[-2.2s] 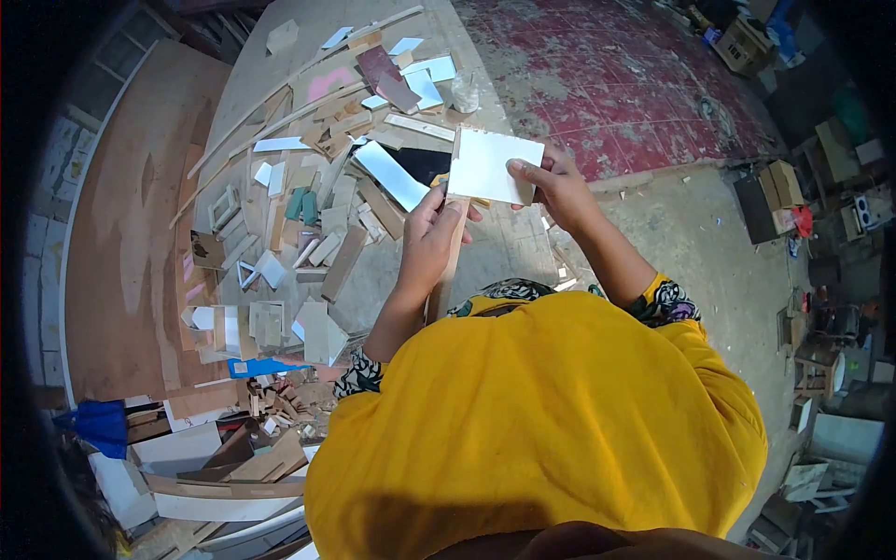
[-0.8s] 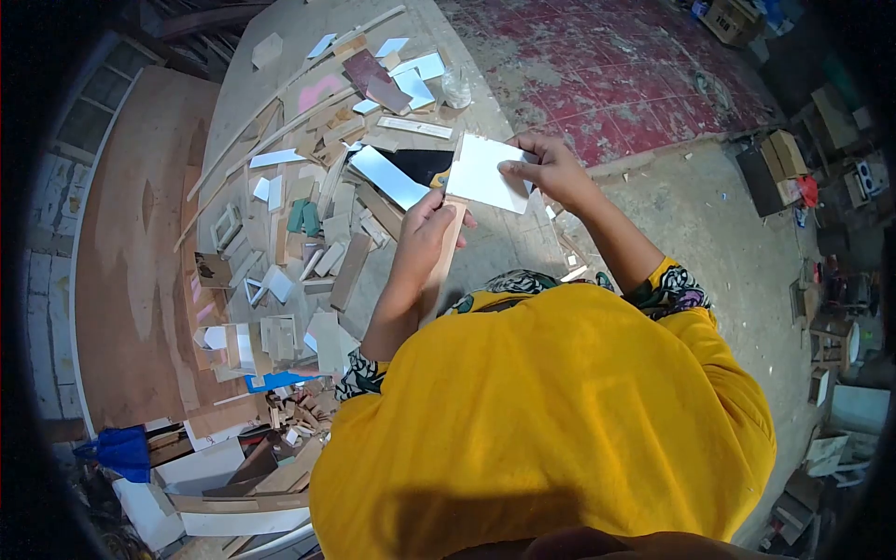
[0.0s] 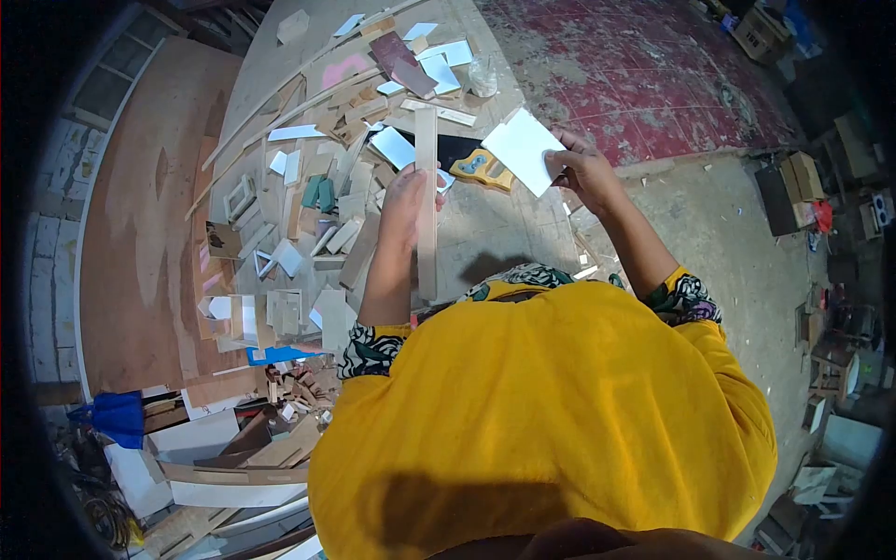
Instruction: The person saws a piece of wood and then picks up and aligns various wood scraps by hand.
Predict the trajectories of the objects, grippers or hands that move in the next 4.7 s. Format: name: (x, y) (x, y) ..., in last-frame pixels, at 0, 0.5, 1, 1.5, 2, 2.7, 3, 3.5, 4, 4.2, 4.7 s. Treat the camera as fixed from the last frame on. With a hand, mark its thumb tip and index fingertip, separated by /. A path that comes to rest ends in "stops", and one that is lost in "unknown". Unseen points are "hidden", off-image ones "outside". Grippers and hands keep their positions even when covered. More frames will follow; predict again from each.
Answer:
white square panel: (525, 151) (505, 189) (475, 241) (445, 264) (430, 251) (355, 192) stops
long narrow wood strip: (427, 210) (396, 262) (356, 321) (350, 356) (325, 377) (330, 322) (349, 294) (376, 292) (367, 315) (366, 317) (366, 302)
left hand: (421, 169)/(436, 167) (390, 232)/(399, 228) (342, 296)/(349, 293) (333, 329)/(340, 330) (303, 359)/(310, 355) (319, 304)/(326, 297) (346, 274)/(355, 263) (376, 268)/(385, 267) (359, 292)/(368, 291) (357, 294)/(367, 295) (361, 285)/(367, 282)
right hand: (547, 152)/(540, 143) (521, 194)/(517, 180) (485, 235)/(480, 231) (447, 254)/(442, 252) (422, 240)/(416, 234) (363, 243)/(352, 234) (371, 266)/(352, 249) (475, 217)/(467, 198) (497, 199)/(496, 187) (483, 193)/(482, 179) (424, 194)/(416, 168)

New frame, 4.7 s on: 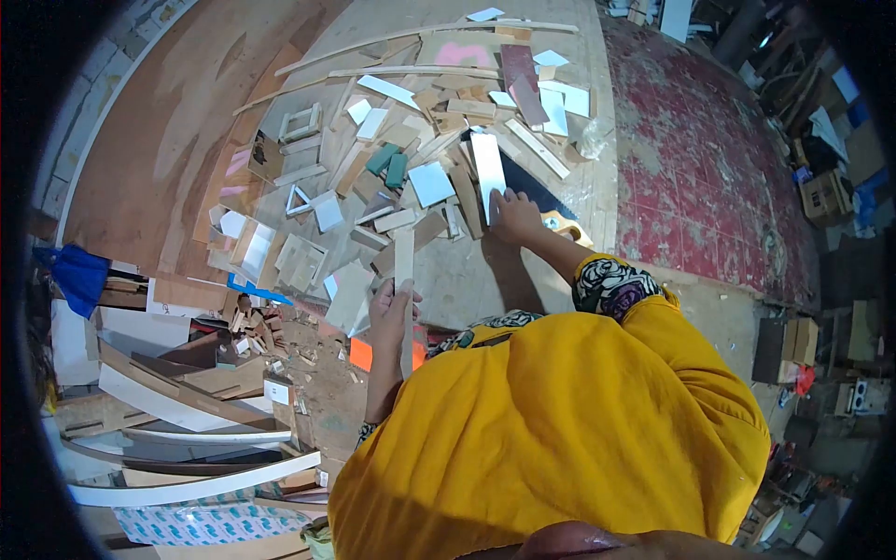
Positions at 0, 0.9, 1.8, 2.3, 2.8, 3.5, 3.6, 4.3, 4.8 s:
long narrow wood strip: (405, 304) (450, 236) (440, 268) (420, 292) (414, 301) (450, 304) (455, 306) (473, 312) (482, 316)
hand saw with yellow handle: (532, 192) (532, 192) (520, 187) (529, 197) (540, 205) stops
long white board: (490, 176) (442, 124) (438, 142) stops
left hand: (408, 285)/(413, 285) (455, 231)/(460, 233) (446, 248)/(453, 249) (418, 269)/(429, 267) (410, 276)/(420, 274) (463, 287)/(470, 286) (469, 290)/(477, 288) (487, 300)/(492, 299) (495, 305)/(500, 300)
right hand: (495, 221)/(498, 192) (450, 155)/(458, 150) (554, 255)/(555, 244) (561, 269)/(561, 257) (568, 268)/(570, 257) (520, 265)/(521, 245) (519, 260)/(522, 238) (530, 264)/(533, 258) (543, 264)/(546, 263)

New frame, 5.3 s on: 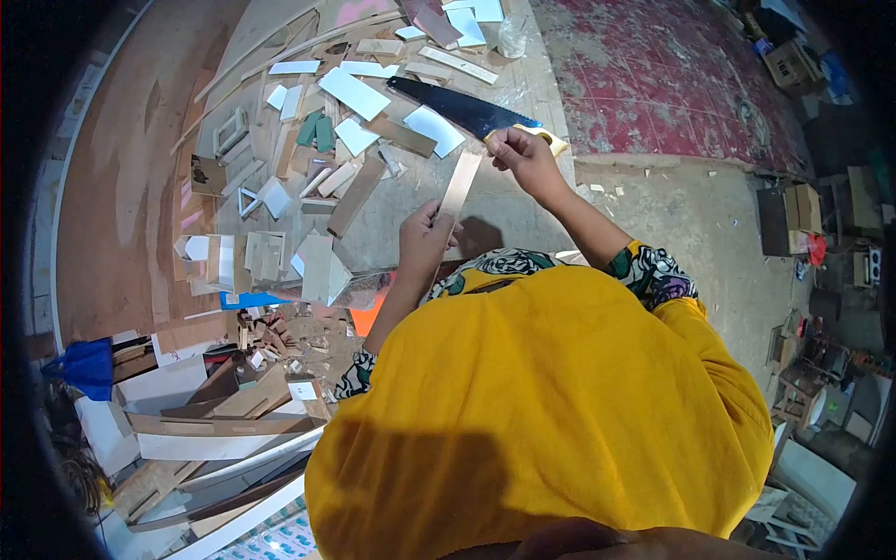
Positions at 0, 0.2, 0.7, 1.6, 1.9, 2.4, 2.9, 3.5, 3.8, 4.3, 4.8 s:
long narrow wood strip: (440, 231) (441, 226) (447, 225) (440, 227) (428, 229) (403, 226) (384, 219) (442, 224) (458, 213) (466, 223) (452, 216)
left hand: (451, 215)/(457, 207) (449, 210)/(456, 206) (458, 208)/(462, 206) (450, 210)/(453, 204) (446, 219)/(440, 205) (418, 214)/(421, 208) (406, 215)/(401, 192) (450, 208)/(454, 228) (484, 201)/(466, 215) (488, 213)/(471, 211) (471, 207)/(459, 196)
right hand: (488, 146)/(488, 149) (482, 159)/(481, 152) (488, 152)/(491, 152) (513, 130)/(511, 134) (472, 176)/(475, 158) (482, 134)/(458, 160) (457, 170)/(448, 175) (501, 183)/(504, 189) (519, 185)/(524, 196) (523, 204)/(538, 211) (507, 155)/(509, 150)

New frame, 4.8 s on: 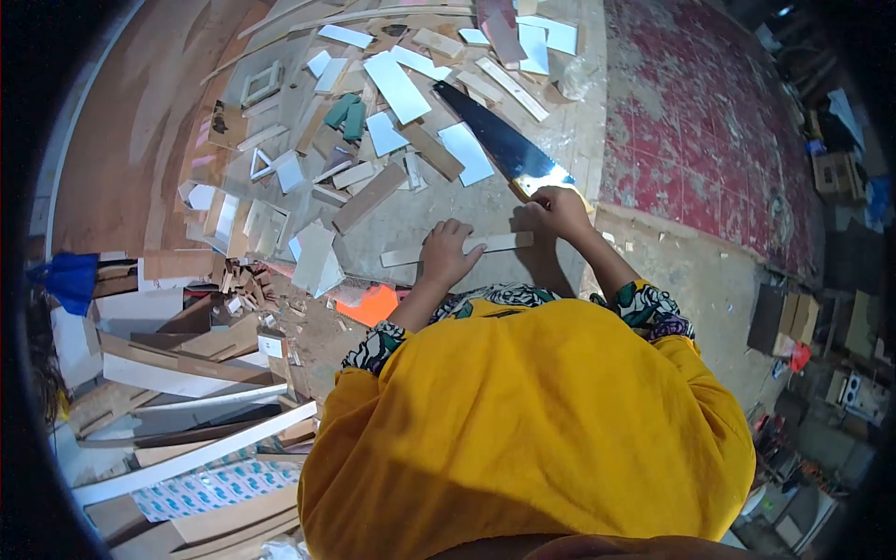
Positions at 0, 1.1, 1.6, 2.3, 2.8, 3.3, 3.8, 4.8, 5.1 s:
hand saw with yellow handle: (514, 151) (473, 91) (473, 91) (510, 142) (520, 155) (513, 151) (508, 136) stops
long white board: (398, 87) (409, 59) (466, 60) stops
brown wood plank: (433, 150) (433, 150) (433, 150) (433, 150) (433, 150) (433, 150) (433, 150) (423, 142) (440, 123)
left hand: (479, 248)/(470, 232) (418, 147)/(418, 141) (409, 154)/(411, 148) (431, 215)/(434, 204) (448, 236)/(447, 228) (453, 225)/(453, 217) (453, 211)/(457, 181) (368, 144)/(368, 137) (377, 132)/(375, 126)
right hand: (530, 207)/(534, 201) (434, 85)/(426, 72) (515, 70)/(525, 52) (567, 238)/(555, 210) (570, 224)/(557, 212) (567, 220)/(558, 205) (489, 201)/(479, 184) (433, 162)/(432, 130) (450, 129)/(454, 104)

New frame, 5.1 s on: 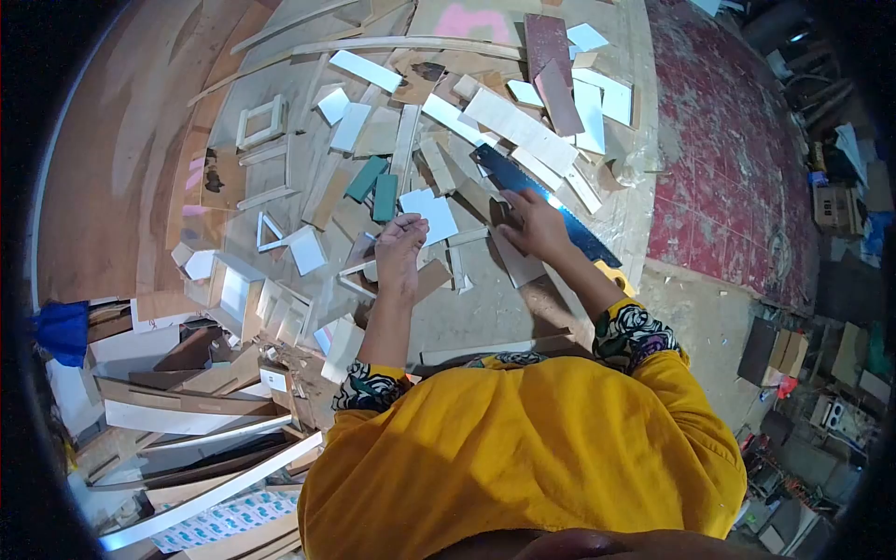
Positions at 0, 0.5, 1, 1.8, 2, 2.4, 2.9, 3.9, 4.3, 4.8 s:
long white board: (519, 130) (514, 124) (541, 123) (520, 237) (507, 281) (526, 281) (487, 319) (502, 277) (467, 299) (451, 279)
left hand: (420, 227)/(415, 215) (425, 236)/(421, 227) (416, 257)/(413, 249) (425, 285)/(422, 273) (433, 281)/(437, 273) (383, 331)/(382, 317) (358, 390)/(314, 364) (357, 316)/(320, 291) (387, 283)/(343, 249) (401, 275)/(358, 234)
right hand: (504, 227)/(508, 194) (522, 145)/(536, 116) (547, 146)/(555, 134) (538, 238)/(517, 250) (525, 287)/(510, 274) (538, 288)/(525, 275) (499, 337)/(486, 301) (514, 291)/(500, 257) (472, 310)/(463, 273) (453, 298)/(452, 256)

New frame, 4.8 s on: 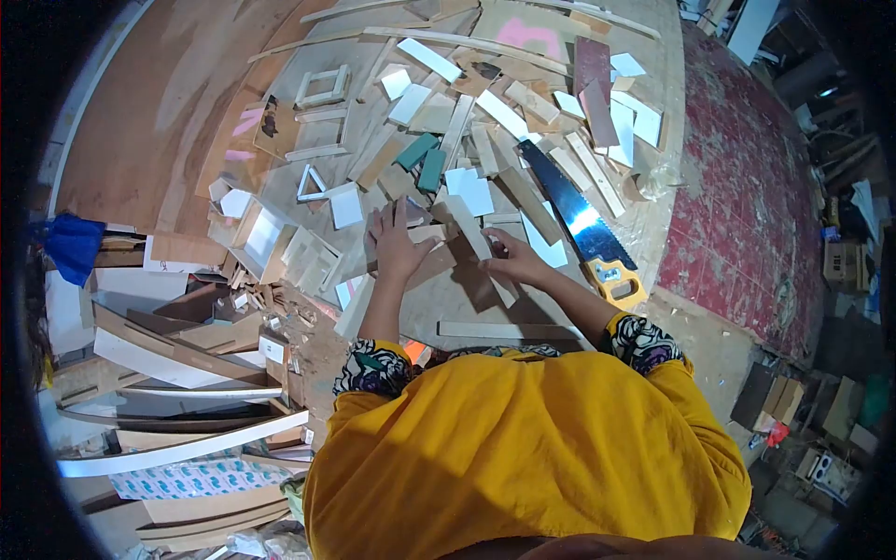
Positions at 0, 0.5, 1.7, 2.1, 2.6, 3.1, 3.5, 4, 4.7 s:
long white board: (482, 251) (505, 257) (528, 249) (525, 236) (535, 161) (540, 129) stops
pair of green blocks: (423, 161) (423, 161) (430, 154) (431, 161) (437, 125) (428, 117) stops
small white-faced wood block: (484, 148) (484, 148) (484, 148) (484, 148) (484, 148) (483, 152) (450, 136) (450, 178) (449, 275)
small brown wood piece: hidden hidden hidden hidden hidden hidden (481, 160) (519, 179) (535, 233)
left hand: (435, 241)/(403, 195) (408, 240)/(381, 206) (447, 181)/(425, 138) (444, 168)/(427, 129) (454, 134)/(434, 98) (478, 162)/(489, 138) (443, 127)/(456, 125) (439, 170)/(455, 168) (441, 276)/(451, 262)
right hand: (482, 267)/(485, 232) (514, 267)/(501, 238) (535, 263)/(530, 237) (530, 257)/(527, 228) (535, 175)/(538, 161) (502, 168)/(502, 135) (500, 162)/(501, 132) (523, 171)/(514, 179) (539, 246)/(551, 234)

